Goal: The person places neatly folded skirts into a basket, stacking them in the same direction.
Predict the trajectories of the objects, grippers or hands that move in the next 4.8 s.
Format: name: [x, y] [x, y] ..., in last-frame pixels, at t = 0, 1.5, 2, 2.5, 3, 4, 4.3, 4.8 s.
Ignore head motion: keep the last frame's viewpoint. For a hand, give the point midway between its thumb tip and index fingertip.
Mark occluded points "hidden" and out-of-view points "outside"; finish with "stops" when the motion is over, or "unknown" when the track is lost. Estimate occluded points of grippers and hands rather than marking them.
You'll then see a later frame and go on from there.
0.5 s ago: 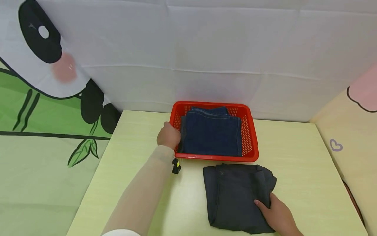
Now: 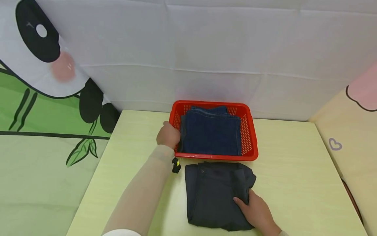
folded dark gray skirt: [219, 195] [207, 194] [207, 194] [208, 194] [210, 195] [215, 178] [216, 150] [213, 128]
left hand: [168, 130] [161, 159] [173, 187] [190, 189] [190, 189] [192, 169] [192, 145] [186, 122]
right hand: [233, 194] [221, 190] [222, 190] [222, 190] [222, 192] [231, 173] [230, 149] [230, 124]

